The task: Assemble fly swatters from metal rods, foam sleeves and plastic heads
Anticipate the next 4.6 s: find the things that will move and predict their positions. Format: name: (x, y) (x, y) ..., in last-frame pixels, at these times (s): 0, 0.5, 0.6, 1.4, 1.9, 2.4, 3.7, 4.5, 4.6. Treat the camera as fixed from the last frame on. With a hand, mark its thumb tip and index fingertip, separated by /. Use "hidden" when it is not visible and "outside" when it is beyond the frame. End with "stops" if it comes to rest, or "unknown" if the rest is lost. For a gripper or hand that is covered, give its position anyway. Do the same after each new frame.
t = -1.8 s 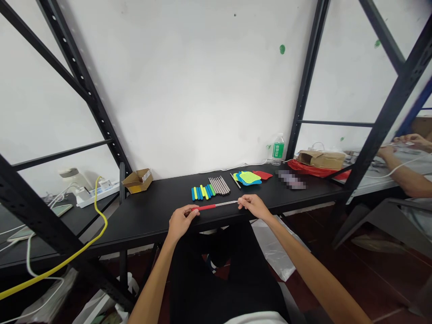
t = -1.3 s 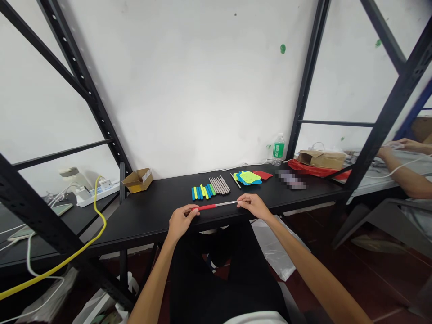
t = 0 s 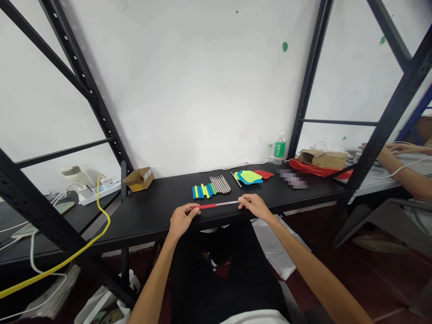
right hand: (239, 199)/(239, 204) (238, 202)/(238, 205) (237, 202)/(238, 206) (238, 203)/(238, 207) (237, 207)/(238, 206) (236, 205)/(237, 207) (236, 204)/(237, 206) (237, 206)/(236, 204) (238, 208)/(236, 203)

